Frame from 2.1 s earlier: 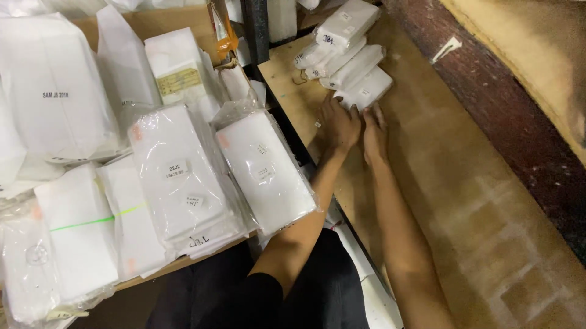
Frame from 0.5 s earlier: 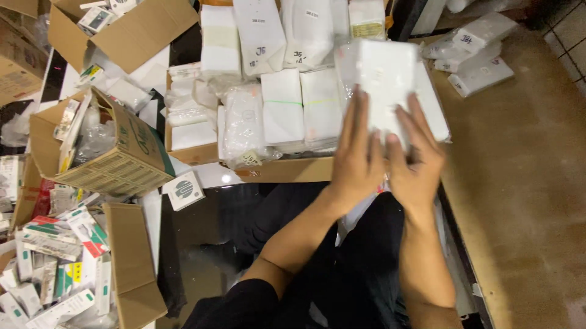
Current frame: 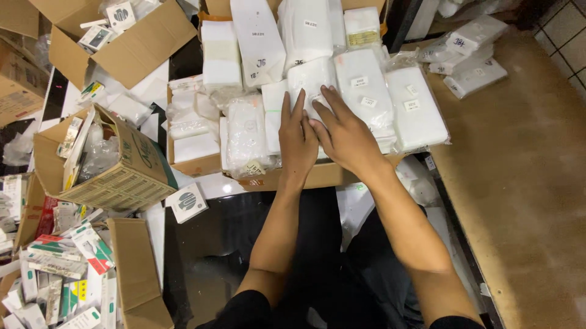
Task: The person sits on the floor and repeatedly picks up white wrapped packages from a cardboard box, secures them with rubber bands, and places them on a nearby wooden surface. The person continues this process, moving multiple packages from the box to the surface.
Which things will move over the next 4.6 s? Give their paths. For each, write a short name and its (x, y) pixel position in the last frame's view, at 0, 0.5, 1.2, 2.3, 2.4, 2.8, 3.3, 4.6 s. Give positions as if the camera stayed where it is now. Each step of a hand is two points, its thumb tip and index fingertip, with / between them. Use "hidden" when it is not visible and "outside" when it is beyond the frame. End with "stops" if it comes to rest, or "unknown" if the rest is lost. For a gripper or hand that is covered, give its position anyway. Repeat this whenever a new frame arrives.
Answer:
white wrapped package with two stickers: (313, 91) (321, 90) (333, 107) stops
white wrapped package with blue writing: (476, 78) (476, 78) (476, 78) (475, 67) (478, 79) (475, 149) (488, 166) (423, 90)
left hand: (304, 118)/(303, 89) (321, 111)/(316, 90) (409, 152)/(427, 135) (468, 76)/(446, 71) (469, 86)/(444, 81) (465, 164)/(457, 152) (475, 181)/(479, 155) (434, 110)/(420, 85)
right hand: (312, 120)/(315, 101) (330, 113)/(330, 91) (428, 125)/(426, 106) (467, 101)/(460, 97) (472, 115)/(467, 108) (475, 182)/(473, 188) (486, 182)/(503, 172) (443, 103)/(442, 77)

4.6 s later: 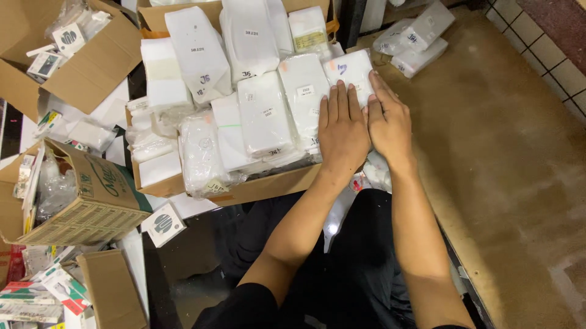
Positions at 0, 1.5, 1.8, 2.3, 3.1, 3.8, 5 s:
white wrapped package with blue writing: (355, 87) (355, 106) stops
white wrapped package marked J8+: (427, 26) (427, 26) (424, 18) (435, 74) (476, 137) (467, 140) (237, 129)
white wrapped package with orange corner mark: (420, 58) (410, 56) (406, 56) (433, 98) (435, 138) (437, 189) (437, 189)
white wrapped package marked J710: (393, 38) (393, 38) (389, 36) (400, 83) (427, 133) (423, 148) (423, 148)
left hand: (367, 105)/(351, 83) (402, 63)/(376, 55) (398, 65)/(383, 51) (417, 116)/(408, 108) (455, 146)/(449, 128) (460, 164)/(455, 128) (240, 146)/(228, 128)
right hand: (375, 98)/(369, 73) (418, 56)/(425, 41) (401, 54)/(413, 35) (418, 112)/(424, 94) (460, 150)/(473, 139) (471, 164)/(486, 142) (242, 150)/(240, 134)

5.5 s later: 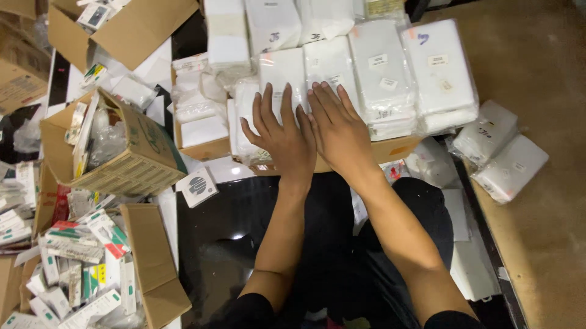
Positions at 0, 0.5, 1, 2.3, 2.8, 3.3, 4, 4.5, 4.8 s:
white wrapped package marked J8+: (282, 87) (253, 98) stops
white wrapped package with orange corner mark: (511, 168) (526, 156) (518, 167) (508, 177) (190, 131) (216, 118) (213, 111) stops
white wrapped package marked J710: (484, 133) (484, 133) (484, 133) (484, 133) (484, 133) (484, 133) (484, 133) (470, 123) (469, 121)
left hand: (299, 104)/(290, 84) (511, 171)/(530, 161) (502, 197)/(513, 187) (491, 217)/(506, 187) (189, 159)/(173, 141) (206, 132)/(200, 114) (308, 172)/(319, 168) (463, 136)/(465, 119) (450, 135)/(452, 127)
right hand: (309, 112)/(307, 90) (517, 175)/(544, 163) (503, 199)/(505, 198) (503, 214)/(528, 196) (202, 165)/(187, 144) (206, 148)/(204, 132) (331, 148)/(330, 131) (454, 145)/(474, 132) (446, 148)/(464, 127)

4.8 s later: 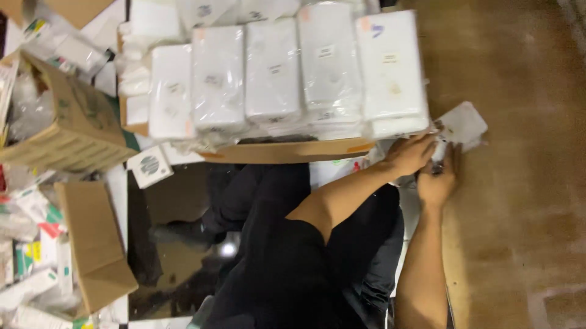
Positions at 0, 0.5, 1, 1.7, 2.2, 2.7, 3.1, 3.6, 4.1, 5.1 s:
white wrapped package marked J710: (457, 131) (457, 137) (459, 144) (451, 170) (368, 146) (134, 101) (127, 99) (128, 96) (136, 94) (136, 94)
left hand: (436, 147)/(439, 137) (434, 153)/(435, 147) (456, 151)/(438, 123) (431, 186)/(444, 160) (326, 195)/(319, 170) (123, 126)/(112, 105) (134, 125)/(116, 92) (144, 114)/(124, 83) (169, 105)/(152, 71) unknown
right hand: (430, 160)/(451, 140) (432, 165)/(448, 149) (444, 165)/(459, 161) (433, 200)/(450, 186) (332, 206)/(339, 190) (113, 149)/(102, 126) (132, 149)/(129, 119) (151, 144)/(141, 106) (189, 135)/(164, 100) outside

